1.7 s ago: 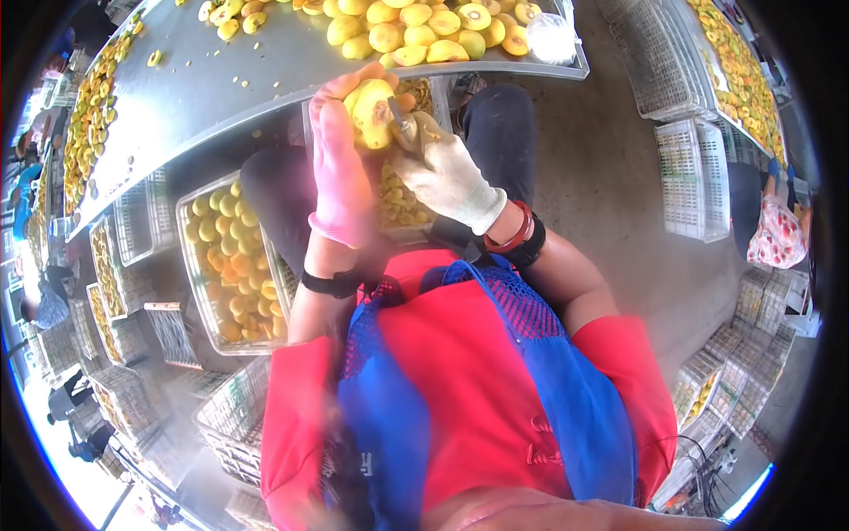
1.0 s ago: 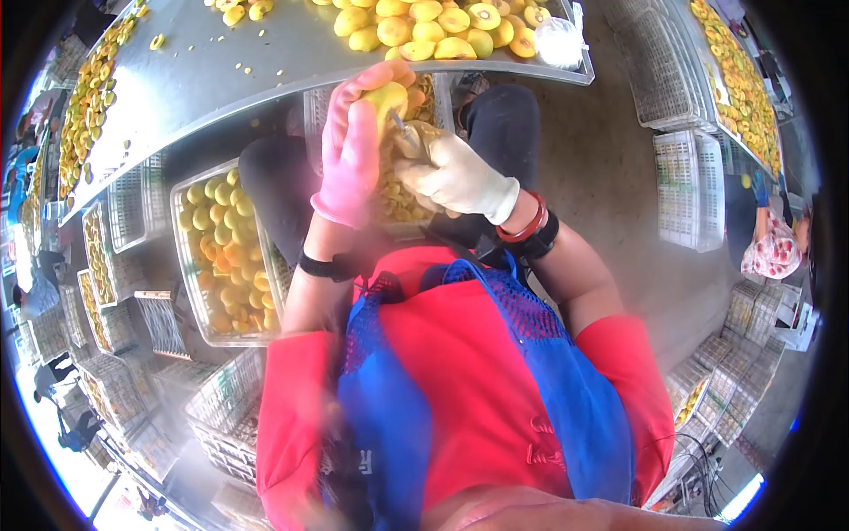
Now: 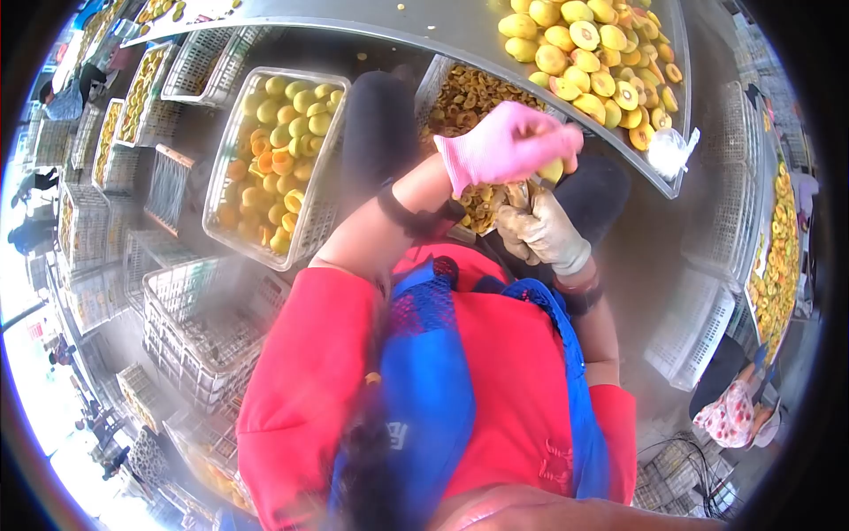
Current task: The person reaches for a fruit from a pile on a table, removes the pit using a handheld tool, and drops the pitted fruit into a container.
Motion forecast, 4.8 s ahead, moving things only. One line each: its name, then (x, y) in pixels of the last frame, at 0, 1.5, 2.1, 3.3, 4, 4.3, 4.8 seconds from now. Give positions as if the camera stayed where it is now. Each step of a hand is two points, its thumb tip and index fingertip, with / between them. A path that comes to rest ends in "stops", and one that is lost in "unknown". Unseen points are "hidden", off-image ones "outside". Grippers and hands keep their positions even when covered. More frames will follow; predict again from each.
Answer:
metal pitting tool: (520, 196) (501, 163) (539, 153) (545, 132) (541, 151) (542, 163) (518, 157)
yellow peach half: hidden hidden hidden (552, 101) (553, 121) (559, 121) (326, 58)
left hand: (565, 143)/(562, 162) (313, 164)/(310, 157) (539, 39)/(522, 15) (538, 67)/(553, 78) (544, 96)/(561, 104) (546, 85)/(567, 101) (304, 34)/(320, 38)
right hand: (498, 212)/(502, 207) (497, 177)/(507, 170) (532, 168)/(539, 155) (524, 152)/(532, 130) (523, 180)/(525, 181) (522, 181)/(520, 183) (505, 175)/(509, 175)

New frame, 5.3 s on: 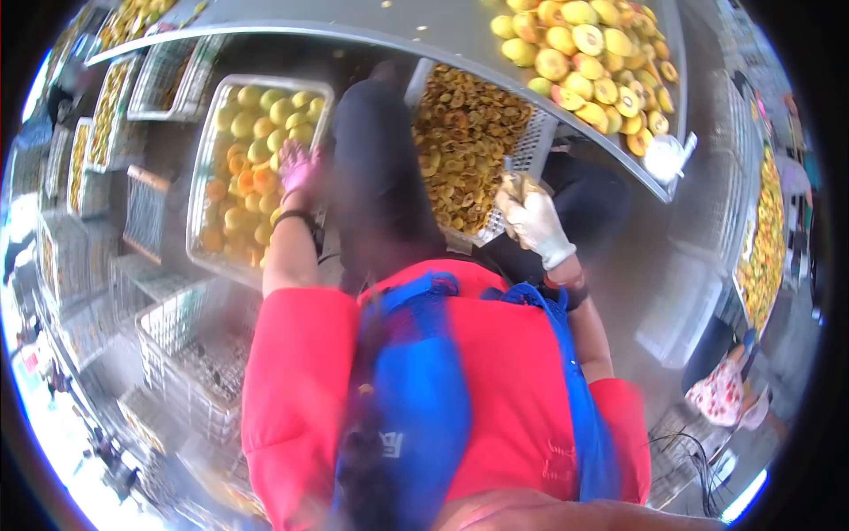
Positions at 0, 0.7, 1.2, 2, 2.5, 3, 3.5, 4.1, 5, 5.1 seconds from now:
metal pitting tool: (513, 183) hidden hidden (602, 187) (606, 210) (585, 211) (565, 249) (518, 207) (532, 194) (496, 191)
yellow peach half: hidden (526, 26) (536, 34) (608, 159) (632, 195) (605, 191) (595, 243) (301, 118) hidden hidden
left hand: (318, 148)/(292, 140) (540, 23)/outside (559, 49)/(529, 18) (627, 160)/(613, 116) (630, 223)/(649, 164) (599, 137)/(631, 173) (623, 210)/(616, 234) (247, 106)/(293, 89) (292, 195)/(278, 205) (288, 195)/(276, 196)
right hand: (499, 193)/(504, 194) (537, 387)/(526, 321) (663, 363)/(686, 321) (579, 210)/(590, 194) (582, 249)/(570, 237) (567, 243)/(565, 227) (543, 256)/(554, 260) (516, 225)/(510, 194) (517, 200)/(527, 178) (499, 210)/(505, 199)

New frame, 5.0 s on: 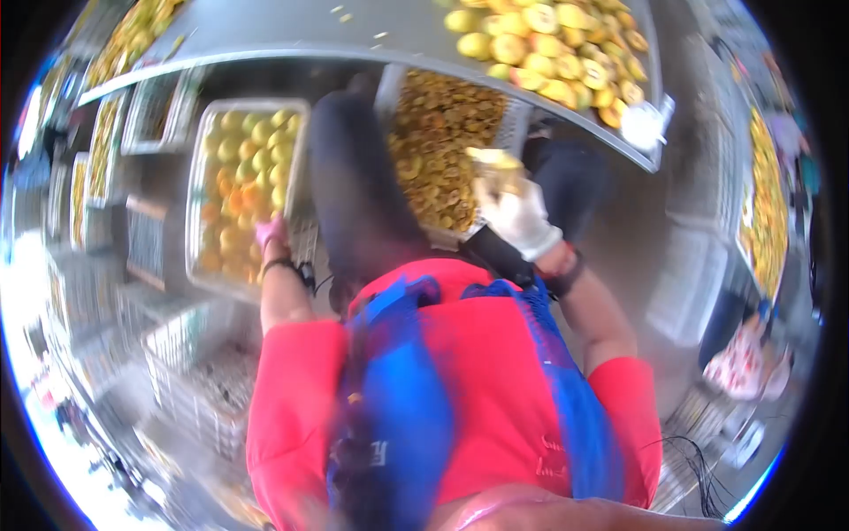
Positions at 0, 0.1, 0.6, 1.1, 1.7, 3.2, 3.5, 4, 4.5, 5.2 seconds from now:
metal pitting tool: (494, 173) (468, 179) (512, 159) (545, 173) (538, 149) (490, 192) (509, 182) (500, 184) (504, 176) (485, 194)
yellow peach half: (474, 46) (474, 46) (474, 46) (486, 46) (501, 111) (376, 76) (215, 189) hidden hidden hidden
left hand: (281, 210)/(270, 221) (278, 211)/(268, 213) (500, 38)/(487, 21) (508, 26)/(506, 27) (505, 80)/(524, 84) (317, 62)/(390, 45) (196, 186)/(206, 175) (272, 242)/(261, 241) (260, 213)/(248, 220) (545, 86)/(521, 58)
right hand: (480, 181)/(486, 157) (473, 198)/(478, 186) (507, 179)/(518, 166) (533, 192)/(547, 179) (523, 171)/(544, 162) (484, 209)/(478, 173) (500, 197)/(497, 190) (490, 201)/(490, 190) (495, 191)/(503, 170) (487, 211)/(493, 204)

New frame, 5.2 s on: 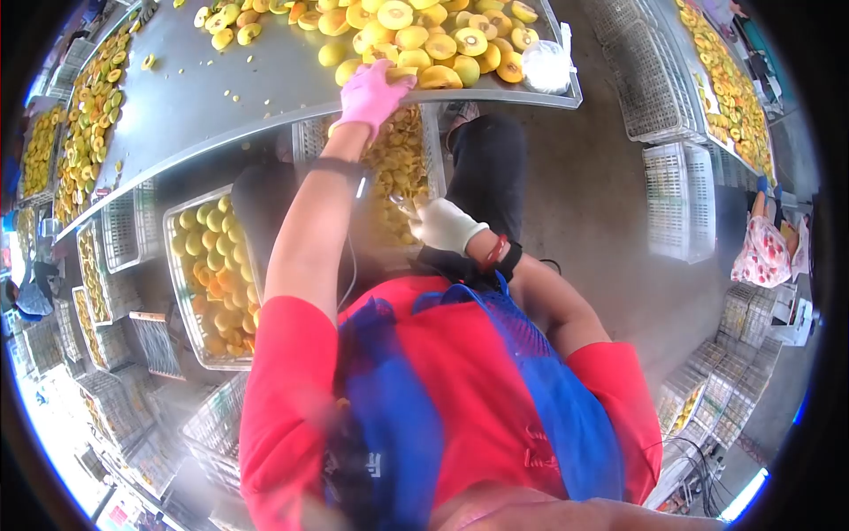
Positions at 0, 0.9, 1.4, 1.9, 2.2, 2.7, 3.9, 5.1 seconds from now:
metal pitting tool: (405, 207) (370, 178) (367, 184) (365, 186) (362, 192) (360, 198) (397, 218) (407, 194)
yellow peach half: (401, 76) (336, 166) (331, 166) (338, 162) (340, 161) (341, 165) hidden hidden
left hand: (415, 81)/(386, 64) (280, 157)/(339, 133) (262, 160)/(332, 133) (272, 148)/(345, 135) (270, 147)/(350, 138) (282, 154)/(350, 143) (214, 260)/(207, 259) (262, 109)/(246, 98)
right hand: (412, 222)/(418, 213) (376, 198)/(373, 174) (363, 211)/(365, 186) (368, 219)/(358, 184) (361, 223)/(352, 197) (358, 225)/(355, 203) (391, 233)/(393, 228) (405, 219)/(406, 203)

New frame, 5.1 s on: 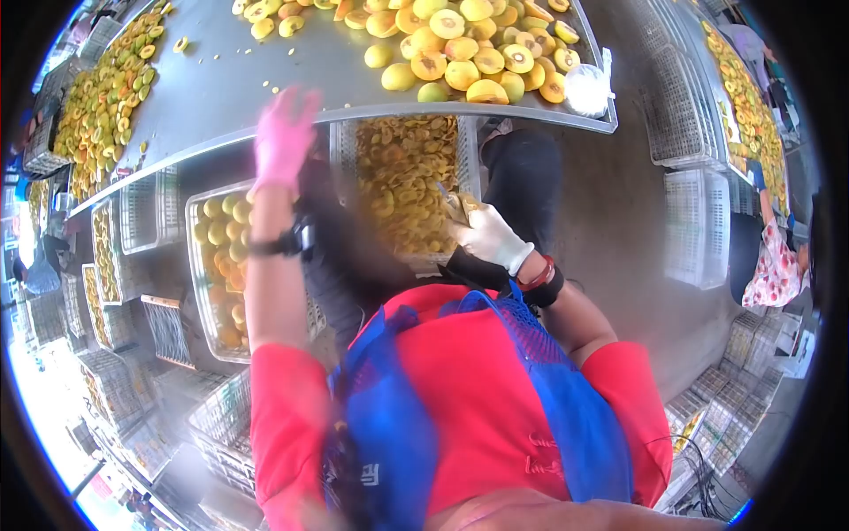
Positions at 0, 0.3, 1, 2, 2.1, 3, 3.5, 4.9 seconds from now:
metal pitting tool: (452, 204) (464, 197) (462, 161) (455, 187) (455, 187) (446, 195) (434, 211) (423, 179)
yellow peach half: (428, 65) (429, 64) (424, 117) (456, 152) (455, 149) (221, 217) (230, 289) hidden
left hand: (313, 103)/(295, 90) (434, 72)/(401, 62) (429, 108)/(427, 88) (424, 127)/(450, 127) (429, 128)/(454, 128) (197, 215)/(209, 195) (234, 280)/(223, 294) (212, 185)/(200, 181)
right hand: (449, 229)/(450, 213) (465, 225)/(460, 214) (456, 185)/(471, 158) (448, 211)/(448, 179) (447, 208)/(445, 179) (440, 217)/(437, 194) (434, 225)/(432, 208) (415, 196)/(425, 180)

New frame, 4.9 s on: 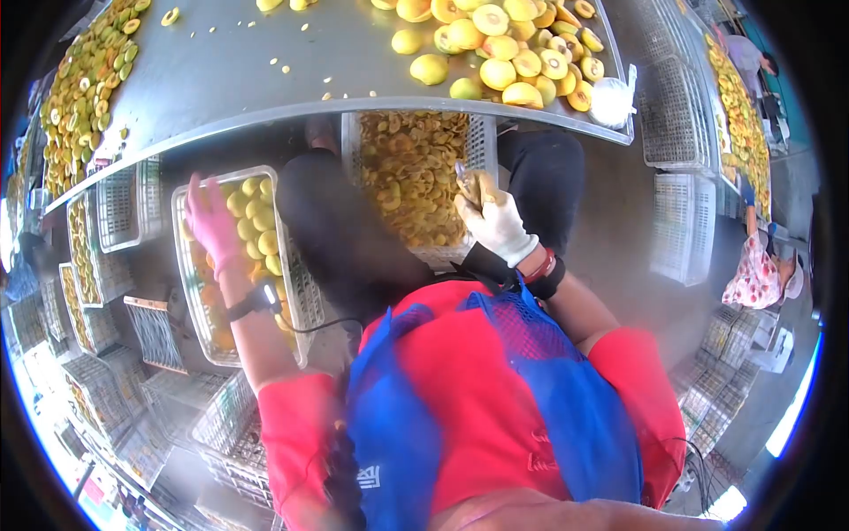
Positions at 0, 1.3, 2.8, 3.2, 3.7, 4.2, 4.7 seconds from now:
metal pitting tool: (467, 185) (495, 174) (460, 208) (449, 213) (501, 164) (593, 58) (537, 40)
yellow peach half: (428, 69) (495, 146) (211, 247) hidden hidden hidden hidden
left hand: (216, 180)/(199, 174) (489, 121)/(503, 120) (212, 238)/(198, 253) (217, 237)/(196, 245) (195, 201)/(176, 204) (529, 76)/(528, 35) (520, 77)/(514, 44)
right hand: (457, 201)/(468, 185) (489, 203)/(499, 182) (458, 227)/(460, 218) (443, 227)/(447, 214) (489, 175)/(498, 160) (592, 69)/(596, 71) (536, 50)/(539, 57)

